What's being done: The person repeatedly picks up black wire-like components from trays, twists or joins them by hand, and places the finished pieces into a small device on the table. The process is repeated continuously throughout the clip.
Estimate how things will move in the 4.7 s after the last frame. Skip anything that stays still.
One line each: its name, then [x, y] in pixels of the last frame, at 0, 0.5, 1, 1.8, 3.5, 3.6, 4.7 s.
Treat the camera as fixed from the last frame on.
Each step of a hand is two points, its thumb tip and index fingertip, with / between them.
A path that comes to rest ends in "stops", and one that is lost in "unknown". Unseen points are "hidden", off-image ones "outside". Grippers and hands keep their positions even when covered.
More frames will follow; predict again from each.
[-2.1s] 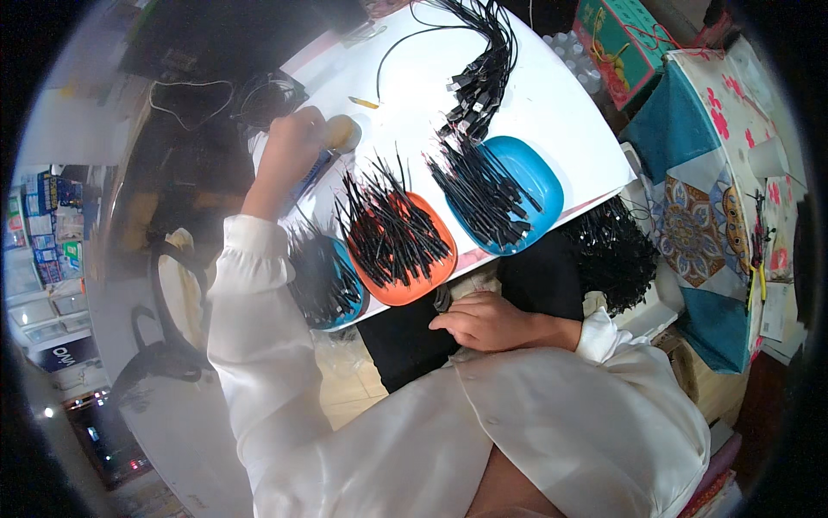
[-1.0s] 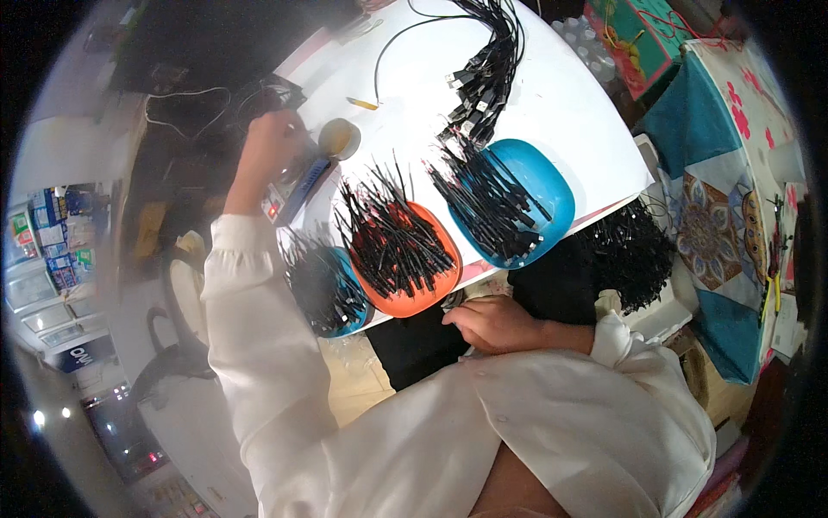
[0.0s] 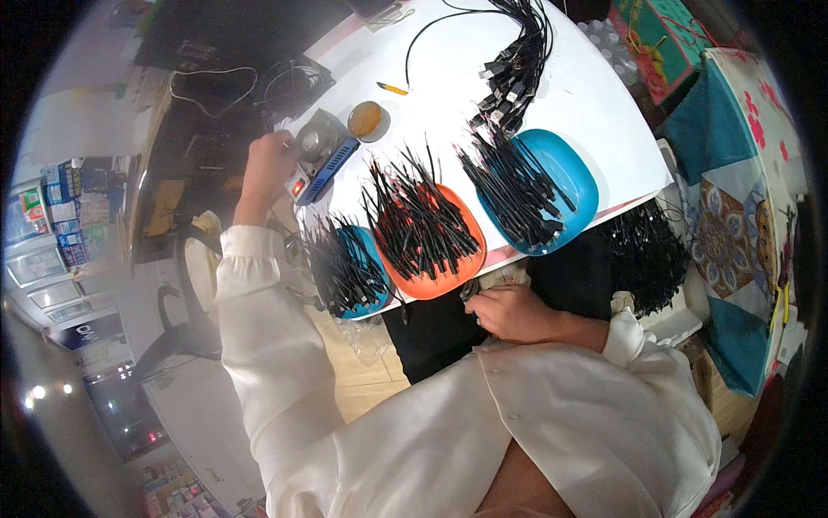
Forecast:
black multi-head USB cable: [298, 223] [396, 351] [759, 410] [637, 220] hidden hidden hidden
bunch of short black connector wires: hidden hidden hidden hidden [338, 252] [340, 252] [399, 277]
left hand: [294, 151]/[293, 150] [383, 345]/[378, 332] [539, 418]/[555, 353] [463, 327]/[468, 319] [337, 246]/[334, 252] [336, 246]/[333, 252] [367, 259]/[380, 254]
right hand: [483, 316]/[476, 310] [459, 358]/[449, 316] [753, 414]/[744, 389] [628, 220]/[633, 221] [433, 250]/[440, 246] [435, 244]/[444, 239] [428, 265]/[433, 260]

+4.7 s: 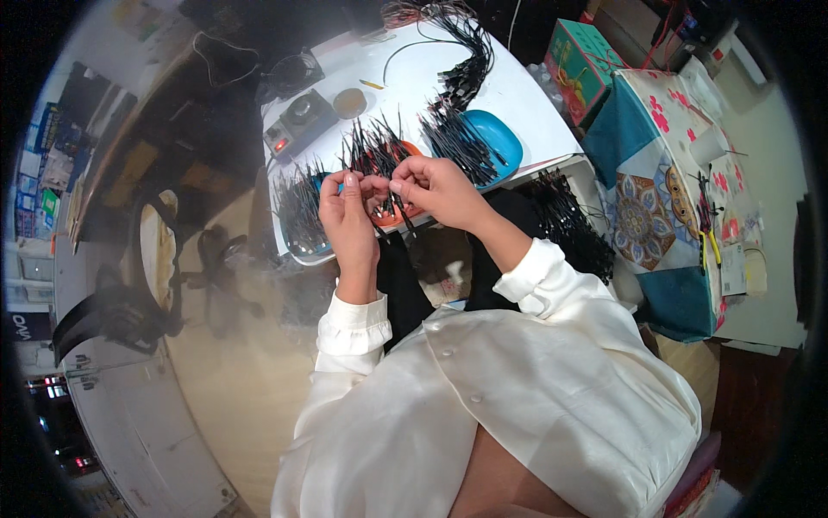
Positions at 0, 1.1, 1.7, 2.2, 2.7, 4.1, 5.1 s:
bunch of short black connector wires: [369, 197] [407, 198] [418, 231] [430, 241] [429, 251] [439, 277] [446, 281]
left hand: [348, 174]/[357, 175] [403, 183]/[414, 186] [408, 203]/[419, 200] [425, 225]/[436, 221] [425, 236]/[436, 229] [429, 254]/[451, 269] [449, 265]/[470, 267]
right hand: [394, 187]/[397, 188] [476, 123]/[483, 127] [428, 228]/[426, 225] [441, 217]/[438, 209] [446, 222]/[435, 221] [450, 248]/[447, 244] [450, 241]/[450, 246]

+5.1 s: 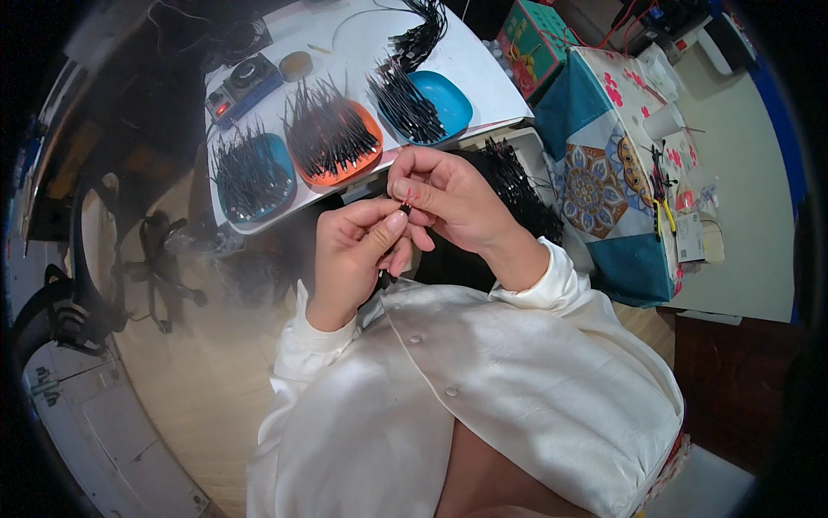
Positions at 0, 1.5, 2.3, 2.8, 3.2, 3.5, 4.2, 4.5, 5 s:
bunch of short black connector wires: [396, 231] [353, 210] [383, 180] [358, 180] [378, 200] [394, 197] [397, 203] [393, 207] [411, 217]
long black USB cable: hidden [426, 25] [423, 193] [378, 266] [396, 223] [403, 229] [405, 252] [404, 255] hidden
left hand: [399, 213]/[422, 216] [357, 197]/[371, 202] [375, 145]/[392, 150] [350, 142]/[369, 144] [377, 180]/[394, 176] [394, 180]/[406, 178] [399, 191]/[411, 195] [392, 188]/[407, 199] [414, 205]/[425, 209]
right hand: [400, 186]/[399, 193] [429, 37]/[437, 44] [427, 181]/[440, 182] [386, 286]/[394, 276] [429, 143]/[417, 146] [410, 169]/[409, 166] [415, 174]/[417, 172] [410, 200]/[420, 188] [429, 193]/[428, 185]

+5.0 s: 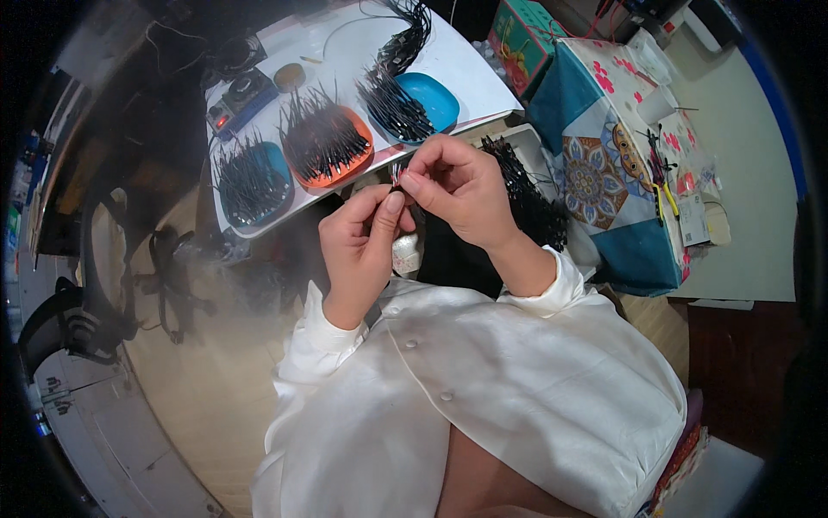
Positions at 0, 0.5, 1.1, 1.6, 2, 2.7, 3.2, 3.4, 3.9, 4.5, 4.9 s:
bunch of short black connector wires: [395, 207] [400, 219] [405, 213] [396, 220] [380, 249] [385, 243] [382, 247] [384, 250] [397, 268] [391, 276] [397, 276]
left hand: [396, 195]/[409, 200] [398, 209]/[414, 217] [407, 206]/[424, 215] [396, 216]/[407, 227] [381, 233]/[391, 247] [403, 246]/[404, 250] [397, 247]/[397, 240] [397, 251]/[399, 248] [402, 274]/[406, 275] [373, 265]/[383, 257] [381, 260]/[389, 257]
right hand: [409, 183]/[408, 176] [410, 183]/[402, 187] [414, 186]/[408, 196] [412, 186]/[419, 206] [450, 165]/[444, 172] [425, 233]/[423, 222] [435, 237]/[426, 218] [428, 246]/[419, 229] [425, 256]/[417, 237] [432, 207]/[428, 190] [426, 254]/[414, 243]

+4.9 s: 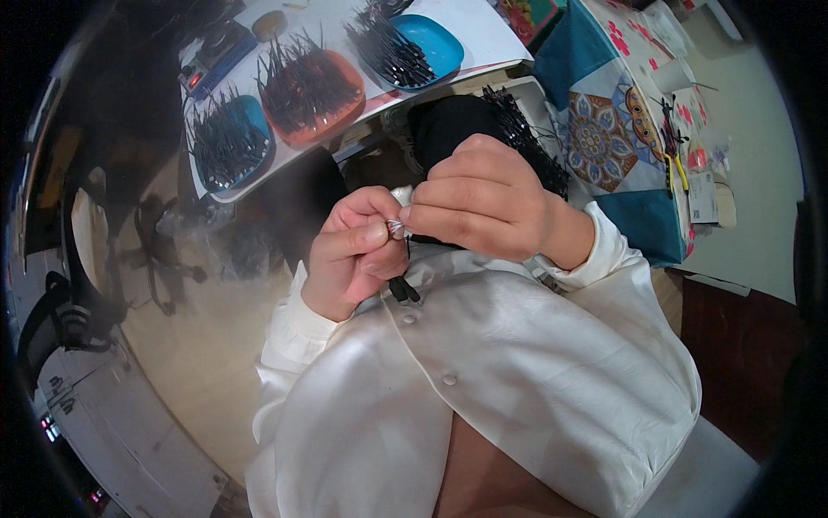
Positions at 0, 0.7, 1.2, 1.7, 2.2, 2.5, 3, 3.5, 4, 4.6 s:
bunch of short black connector wires: [395, 246] [398, 245] [398, 237] [367, 221] [229, 18] [243, 25] hidden hidden hidden [190, 63]
long black USB cable: [409, 253] hidden hidden hidden [256, 156] [228, 144] [226, 130] hidden hidden [204, 154]
left hand: [375, 228]/[385, 223] [385, 232]/[392, 226] [408, 241]/[407, 227] [383, 221]/[383, 212] [243, 14]/[242, 10] [255, 28]/[256, 23] [256, 27]/[257, 24] [250, 27]/[255, 27] [215, 31]/[210, 32] [197, 60]/[194, 60]
right hand: [429, 220]/[416, 208] [431, 230]/[419, 215] [429, 229]/[430, 223] [410, 222]/[412, 203] [378, 180]/[362, 168] [377, 184]/[359, 167] [379, 181]/[365, 161] [378, 185]/[365, 166] [378, 184]/[370, 181] [378, 187]/[370, 184]

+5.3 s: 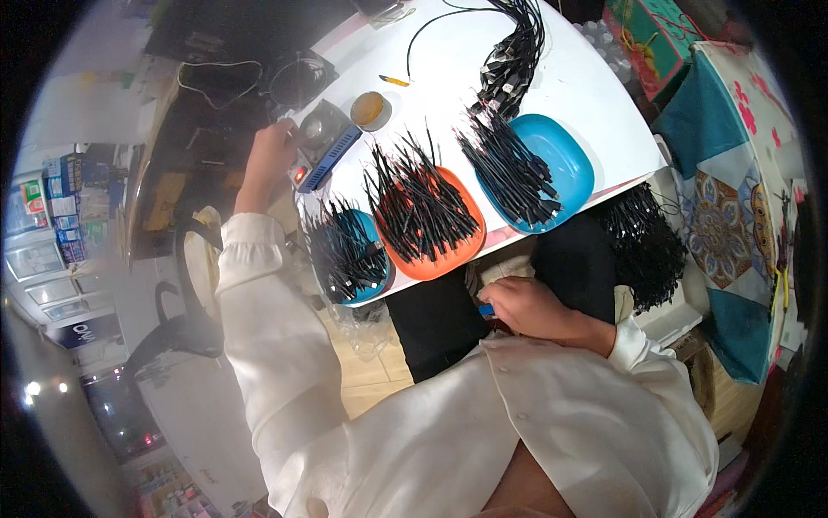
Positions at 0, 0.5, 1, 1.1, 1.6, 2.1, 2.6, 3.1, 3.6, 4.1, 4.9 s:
bunch of short black connector wires: [292, 140] [503, 169] [720, 261] [674, 236] hidden hidden hidden hidden hidden hidden hidden
long black USB cable: [317, 240] [522, 281] [681, 314] [700, 318] hidden hidden hidden hidden hidden hidden hidden
short black connector wire: hidden hidden hidden hidden hidden hidden [340, 247] [324, 259] [424, 333] [447, 350] [468, 384]
short black connector wire: hidden hidden hidden hidden hidden hidden [428, 199] [420, 207] [433, 336] [458, 351] [472, 386]
left hand: [298, 137]/[295, 138] outside [538, 330]/[544, 285] [494, 331]/[500, 312] [343, 287]/[341, 280] [346, 248]/[336, 262] [338, 240]/[337, 246] [305, 253]/[311, 245] [391, 311]/[415, 298] [425, 321]/[449, 314] [457, 364]/[480, 362]
right hand: [496, 303]/[489, 298] [453, 425]/[462, 361] [713, 279]/[706, 269] [672, 240]/[674, 240] [639, 207]/[645, 209] [427, 227]/[447, 219] [427, 205]/[447, 199] [417, 209]/[435, 200] [441, 343]/[459, 333] [472, 350]/[489, 335] [490, 352]/[486, 337]

